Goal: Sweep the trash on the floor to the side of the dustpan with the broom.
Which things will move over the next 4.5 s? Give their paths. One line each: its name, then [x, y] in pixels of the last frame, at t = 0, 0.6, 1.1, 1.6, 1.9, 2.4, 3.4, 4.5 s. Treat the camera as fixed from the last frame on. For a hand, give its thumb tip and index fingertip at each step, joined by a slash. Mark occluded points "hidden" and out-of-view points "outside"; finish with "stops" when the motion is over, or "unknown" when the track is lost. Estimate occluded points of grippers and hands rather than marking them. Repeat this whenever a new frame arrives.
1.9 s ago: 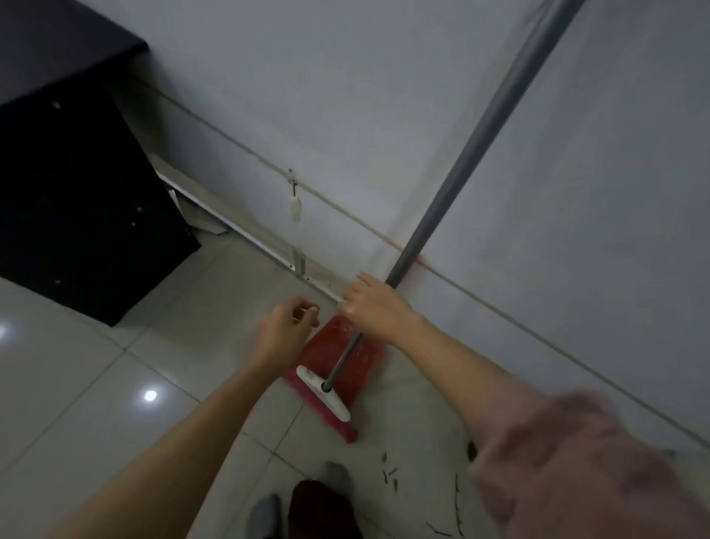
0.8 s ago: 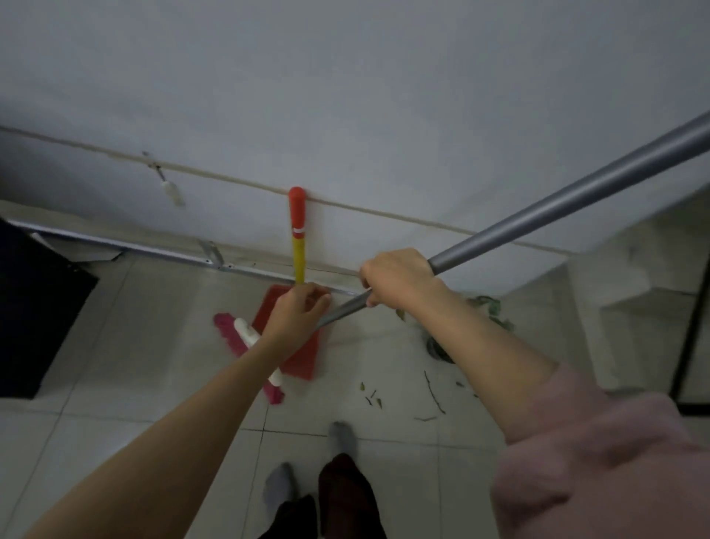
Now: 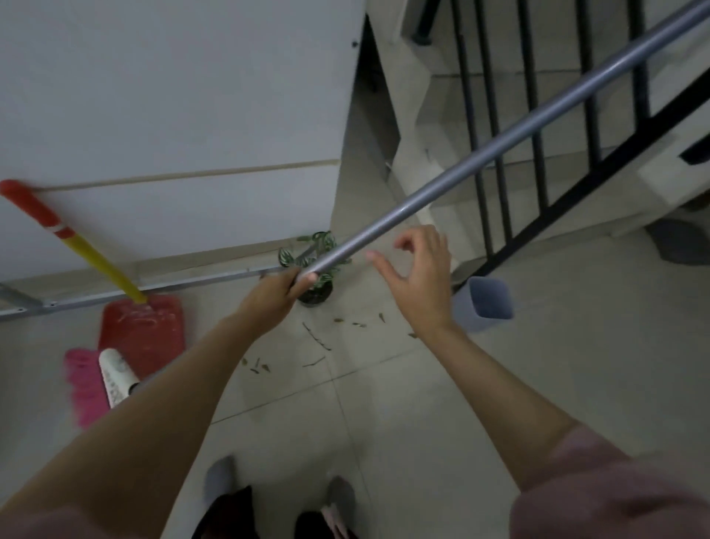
pink broom with gray handle: [372, 233] [383, 299] [380, 317] [398, 301] [372, 299] [358, 329] [344, 334] [371, 381]
left hand: [321, 271]/[310, 283] [354, 310]/[338, 332] [368, 318]/[358, 338] [385, 298]/[374, 319] [363, 293]/[349, 312] [345, 323]/[334, 335] [337, 325]/[323, 336] [363, 368]/[348, 383]
right hand: [368, 250]/[393, 244] [414, 246]/[419, 269] [404, 276]/[412, 292] [424, 267]/[432, 283] [394, 279]/[398, 292] [390, 307]/[389, 326] [368, 319]/[363, 337] [397, 364]/[397, 381]

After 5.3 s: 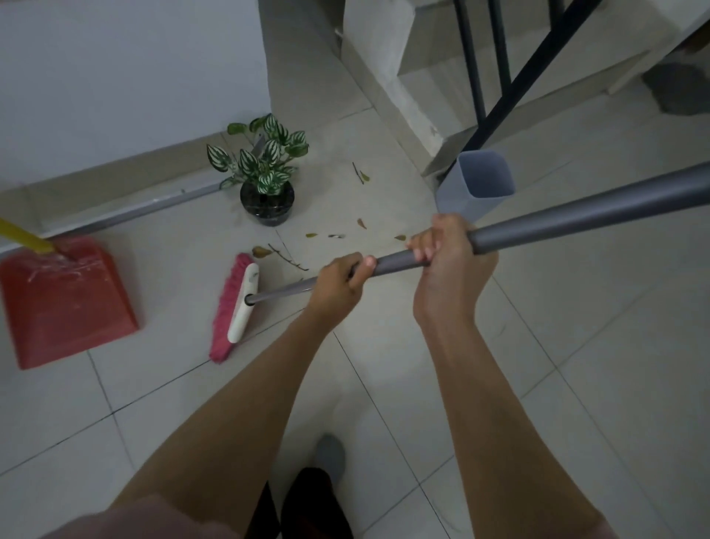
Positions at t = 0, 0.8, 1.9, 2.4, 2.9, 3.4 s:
pink broom with gray handle: [393, 262] [447, 186] [510, 209] [638, 158] [583, 98] [546, 91]
left hand: [376, 255]/[362, 281] [433, 185]/[403, 224] [485, 205]/[464, 229] [614, 157]/[556, 192] [546, 97]/[528, 121] [522, 92]/[516, 113]
right hand: [427, 218]/[440, 236] [485, 130]/[508, 147] [542, 178]/[571, 187] [700, 114]/outside [635, 59]/[659, 49] [587, 64]/[598, 58]

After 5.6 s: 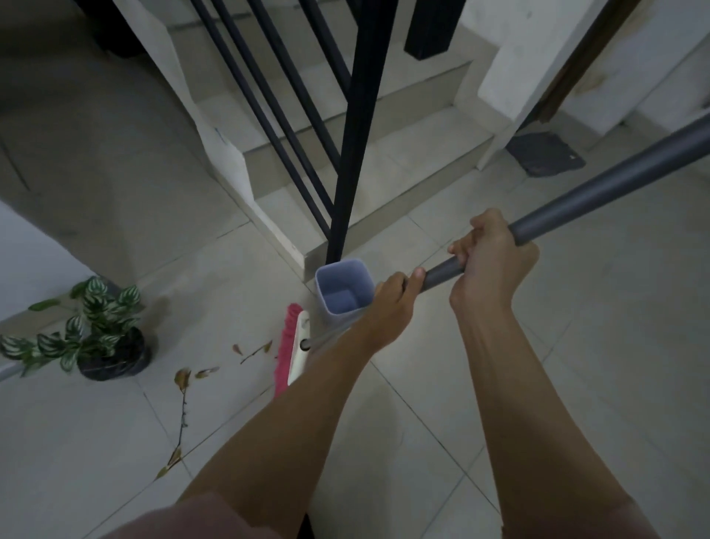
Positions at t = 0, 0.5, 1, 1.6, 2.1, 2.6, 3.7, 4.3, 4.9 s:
pink broom with gray handle: [440, 272] [407, 257] [387, 245] [282, 254] [182, 285] [166, 330] [131, 419] outside outside
left hand: [426, 270]/[411, 279] [391, 259]/[391, 266] [373, 247]/[377, 262] [274, 259]/[292, 275] [176, 290]/[202, 296] [159, 329]/[181, 350] [154, 394]/[167, 427] [41, 489]/[46, 526] [14, 403]/[58, 420]
right hand: [471, 221]/[481, 230] [421, 211]/[426, 213] [393, 197]/[402, 201] [272, 204]/[271, 212] [149, 228]/[137, 235] [148, 279]/[139, 280] [96, 366]/[63, 402] outside outside

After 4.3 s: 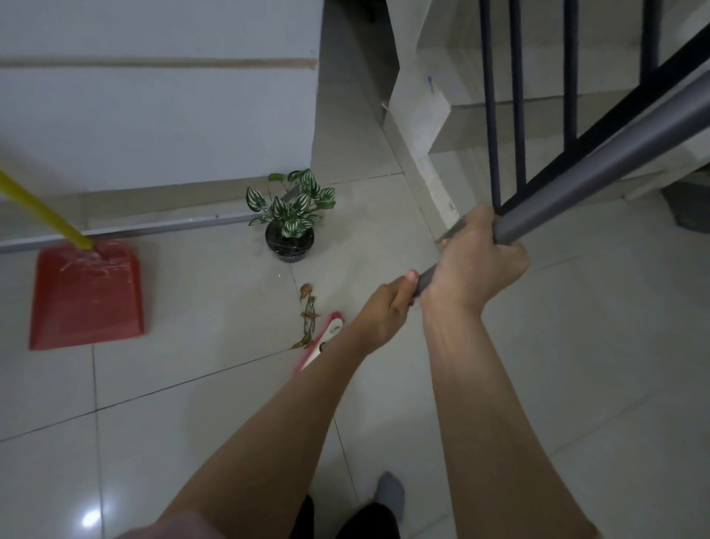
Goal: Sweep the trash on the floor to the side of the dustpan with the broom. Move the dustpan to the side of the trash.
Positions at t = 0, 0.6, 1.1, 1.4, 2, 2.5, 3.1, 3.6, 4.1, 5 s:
pink broom with gray handle: [426, 279] [436, 209] [441, 180] [438, 189] [419, 199] [71, 180] outside outside outside outside
red dustpan with yellow handle: [88, 295] [88, 295] [88, 295] [88, 295] [88, 295] [88, 295] [88, 295] [88, 294] [90, 298] [168, 365]
left hand: [412, 279]/[423, 302] [416, 213]/[422, 240] [417, 194]/[423, 214] [414, 202]/[419, 222] [395, 207]/[407, 236] [90, 191]/[155, 209] outside outside outside outside
right hand: [472, 213]/[472, 215] [453, 143]/[460, 147] [450, 121]/[463, 123] [448, 133]/[467, 136] [430, 118]/[446, 125] outside outside outside outside outside

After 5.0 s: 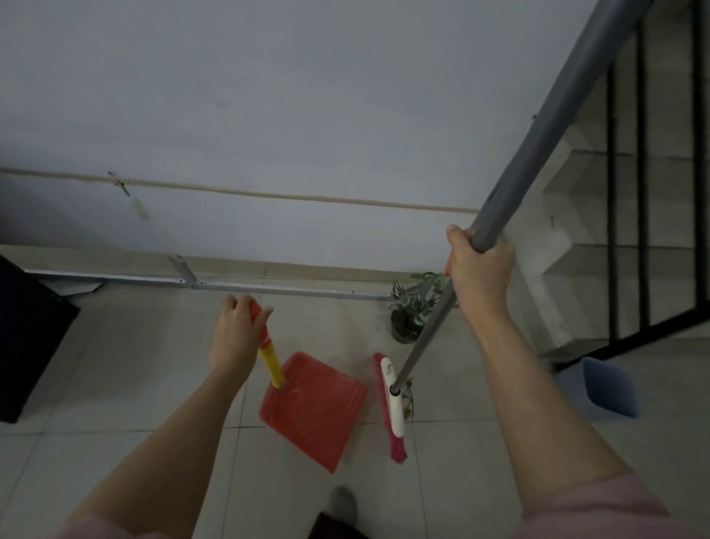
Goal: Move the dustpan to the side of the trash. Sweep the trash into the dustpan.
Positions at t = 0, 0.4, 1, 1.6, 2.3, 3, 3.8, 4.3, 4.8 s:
pink broom with gray handle: [446, 302] [540, 411] [546, 390] [532, 380] [524, 383] [593, 363] [618, 324] [627, 327] [632, 343]
red dustpan with yellow handle: [313, 408] [348, 442] [341, 402] [349, 399] stops
left hand: [270, 308]/[254, 310] [301, 375]/[278, 384] [332, 365]/[307, 375] [308, 360]/[289, 357] [314, 358]/[287, 333] [510, 358]/[506, 359] [594, 323]/[593, 346] [605, 319]/[607, 349] [618, 333]/[604, 360]
right hand: [451, 228]/[457, 248] [552, 330]/[549, 352] [557, 330]/[554, 358] [547, 327]/[539, 352] [544, 329]/[535, 347] [604, 315]/[610, 338] [632, 283]/[654, 299] [644, 288]/[663, 303] [649, 309]/[670, 322]

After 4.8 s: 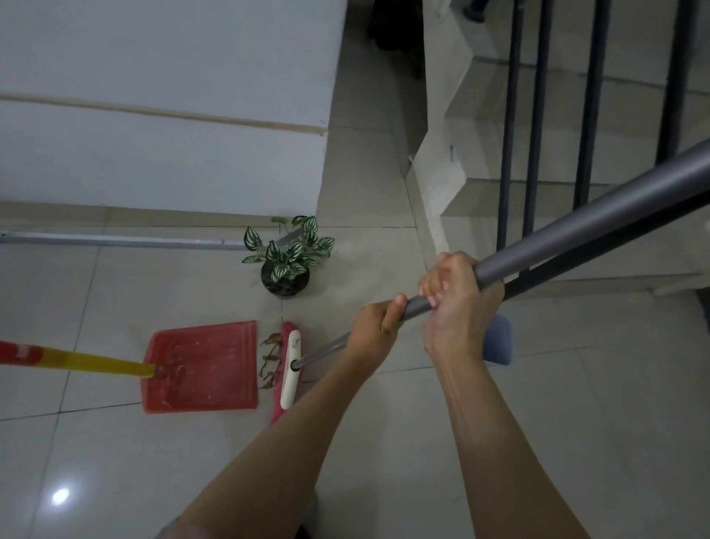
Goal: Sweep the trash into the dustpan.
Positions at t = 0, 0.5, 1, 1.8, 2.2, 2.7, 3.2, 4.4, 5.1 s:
pink broom with gray handle: [416, 307] [401, 294] [396, 273] [345, 285] [343, 280] [320, 321] [288, 362] outside outside
red dustpan with yellow handle: [202, 367] [202, 367] [202, 367] [202, 367] [202, 367] [202, 367] [202, 367] [195, 367] [177, 401]
left hand: [410, 292]/[395, 327] [394, 281]/[386, 316] [387, 262]/[379, 299] [345, 272]/[343, 311] [338, 267]/[330, 309] [316, 310]/[320, 345] [291, 336]/[303, 373] outside outside
right hand: [436, 258]/[447, 277] [420, 247]/[431, 268] [411, 213]/[425, 242] [349, 224]/[358, 252] [356, 219]/[358, 248] [319, 261]/[321, 290] [284, 305]/[281, 341] outside outside

